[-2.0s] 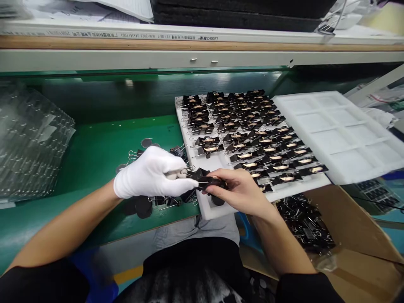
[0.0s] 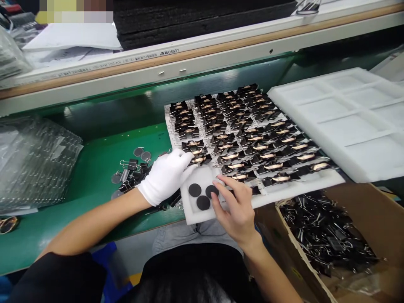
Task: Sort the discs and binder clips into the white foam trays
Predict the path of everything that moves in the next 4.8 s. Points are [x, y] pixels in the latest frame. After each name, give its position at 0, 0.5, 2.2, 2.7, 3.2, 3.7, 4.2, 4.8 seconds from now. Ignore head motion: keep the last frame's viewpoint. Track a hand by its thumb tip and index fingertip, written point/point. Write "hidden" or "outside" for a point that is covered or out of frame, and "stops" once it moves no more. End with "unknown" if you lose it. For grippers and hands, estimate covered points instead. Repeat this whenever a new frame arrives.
gold watch case: hidden hidden hidden outside [70, 199] [109, 144] [159, 167] [160, 173]
black round disc: [211, 192] [210, 193] hidden hidden hidden [165, 218] [156, 174] [152, 180]
left hand: [193, 164]/[189, 160] [181, 166]/[174, 161] [56, 226]/[45, 219] outside [49, 193]/[70, 207] [112, 137]/[111, 136] [155, 166]/[167, 162] [154, 164]/[166, 170]

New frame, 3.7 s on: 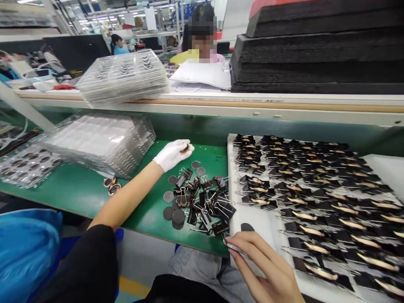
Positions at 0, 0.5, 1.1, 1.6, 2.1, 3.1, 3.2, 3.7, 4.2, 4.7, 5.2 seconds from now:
gold watch case: [185, 148] [229, 188] [233, 196] [237, 199] [240, 214] [232, 223] [231, 226] [254, 208] [251, 196] [272, 208] [248, 208]
black round disc: [231, 244] [235, 196] [228, 199] [236, 200] [239, 213] [232, 226] [232, 228] [252, 208] [250, 196] [271, 208] [247, 208]
black binder clip: hidden hidden hidden hidden hidden [232, 203] [233, 204] [239, 204] [238, 197] [260, 217] [241, 218]
left hand: [190, 144]/[190, 143] [227, 186]/[236, 186] [231, 184]/[237, 194] [231, 201]/[248, 194] [205, 161]/[195, 168] [229, 212]/[209, 199] [229, 215]/[204, 202] [227, 204]/[203, 197] [228, 199]/[207, 198] [206, 175]/[184, 176] [207, 170]/[191, 173]
right hand: [239, 250]/[228, 242] [240, 206]/[233, 197] [235, 215]/[225, 204] [241, 217]/[240, 210] [241, 216]/[247, 204] [234, 224]/[235, 213] [233, 226]/[233, 215] [255, 206]/[258, 200] [252, 197]/[248, 195] [279, 206]/[269, 205] [250, 204]/[247, 200]

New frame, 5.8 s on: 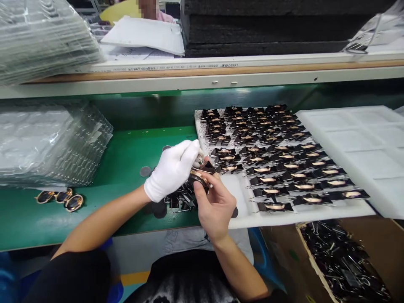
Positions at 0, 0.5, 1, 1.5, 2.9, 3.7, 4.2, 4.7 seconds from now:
gold watch case: [199, 179] [189, 189] [202, 187] [210, 187] [233, 179] stops
black round disc: [198, 183] [188, 192] [200, 189] [208, 189] hidden hidden hidden hidden
black binder clip: [208, 168] [192, 175] [192, 179] [200, 178] [223, 181] stops
gold watch case: [74, 203] [74, 203] [74, 203] [74, 203] [74, 203] [74, 203] [93, 198] [110, 194]
black round disc: hidden hidden hidden hidden [233, 208] [225, 194] [219, 210] [194, 206]
left hand: [202, 142]/[204, 158] [202, 138]/[199, 162] [195, 135]/[191, 160] [204, 149]/[201, 162] [178, 153]/[175, 153] [153, 157]/[146, 166] [98, 184]/[90, 191] [112, 197]/[110, 205]
right hand: [195, 182]/[195, 172] [188, 194]/[185, 183] [194, 187]/[197, 175] [203, 187]/[218, 167] [238, 206]/[233, 194] [226, 198]/[224, 191] [219, 213]/[218, 205] [197, 210]/[196, 201]

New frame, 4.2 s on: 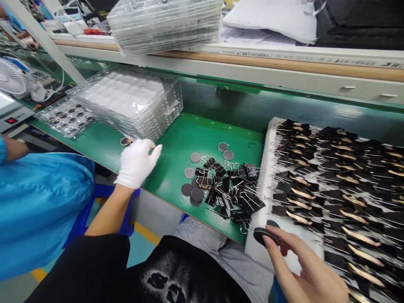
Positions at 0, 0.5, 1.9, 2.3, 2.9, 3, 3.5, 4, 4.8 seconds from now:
gold watch case: [153, 156] [164, 160] [264, 201] [277, 212] [283, 211] [284, 215] [273, 203] [257, 194] [250, 199]
black round disc: [266, 237] [242, 215] [259, 201] [272, 212] [276, 211] [277, 215] [265, 203] [250, 196] [243, 201]
black binder clip: hidden hidden hidden hidden [265, 174] [276, 191] [287, 193] [269, 186] [260, 187]
left hand: [160, 147]/[152, 150] [164, 163]/[160, 168] [260, 196]/[238, 198] unknown
right hand: [266, 240]/[266, 231] [244, 221]/[246, 212] [262, 214]/[290, 195] [271, 210]/[268, 203] [277, 210]/[274, 202] [279, 213]/[279, 204] [254, 200]/[270, 193] [243, 197]/[259, 191] [238, 199]/[250, 192]

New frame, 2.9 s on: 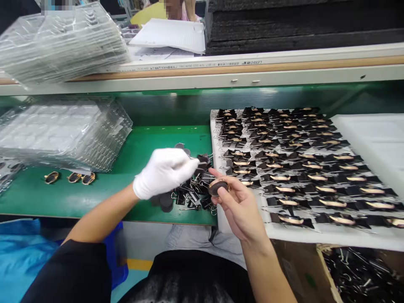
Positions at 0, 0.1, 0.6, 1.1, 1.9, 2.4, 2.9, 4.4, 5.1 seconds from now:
gold watch case: [218, 187] [219, 189] [212, 181] [197, 179] [193, 186] [201, 177] [215, 175] [195, 183] [185, 168]
black round disc: [218, 189] [218, 191] [209, 186] [197, 185] [193, 191] [204, 181] [220, 181] hidden [196, 171]
black binder clip: [202, 162] [212, 173] [218, 172] [202, 172] [199, 175] [195, 172] [224, 169] [209, 190] [207, 182]
black binder clip: hidden hidden hidden hidden hidden hidden hidden [206, 175] [187, 156]
left hand: [194, 159]/[177, 172] [213, 171]/[194, 182] [217, 149]/[216, 162] [196, 124]/[206, 159] [206, 130]/[205, 166] [197, 133]/[203, 148] [193, 123]/[194, 148] [210, 155]/[202, 162] [193, 126]/[186, 147]
right hand: [218, 188]/[217, 182] [218, 189]/[218, 182] [204, 186]/[207, 176] [195, 188]/[200, 178] [192, 192]/[194, 182] [199, 182]/[204, 173] [216, 179]/[228, 166] [195, 186]/[203, 182] [192, 173]/[205, 180]

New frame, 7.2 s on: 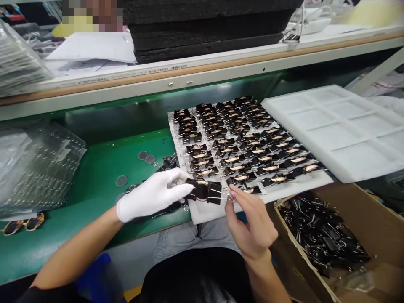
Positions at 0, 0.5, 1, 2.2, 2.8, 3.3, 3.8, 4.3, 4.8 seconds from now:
black round disc: hidden hidden hidden hidden hidden [182, 221] [180, 214] [156, 176] [165, 179]
gold watch case: [34, 222] [34, 222] [34, 222] [34, 222] [53, 227] [101, 179] [82, 175] stops
gold watch case: [13, 226] [13, 226] [13, 226] hidden [34, 233] [95, 183] [82, 185] [64, 188] [64, 188]
gold watch case: hidden hidden hidden hidden [2, 240] [56, 203] [100, 174] [125, 178] [118, 181]
left hand: [193, 186]/[192, 189] [205, 187]/[196, 184] [207, 184]/[196, 185] [13, 223]/[18, 227] [56, 228]/[46, 226] [108, 178]/[99, 182] [118, 174]/[109, 171] [161, 179]/[157, 170] [166, 182]/[165, 171]
right hand: [228, 201]/[228, 193] [211, 203]/[207, 201] [216, 198]/[208, 205] unknown

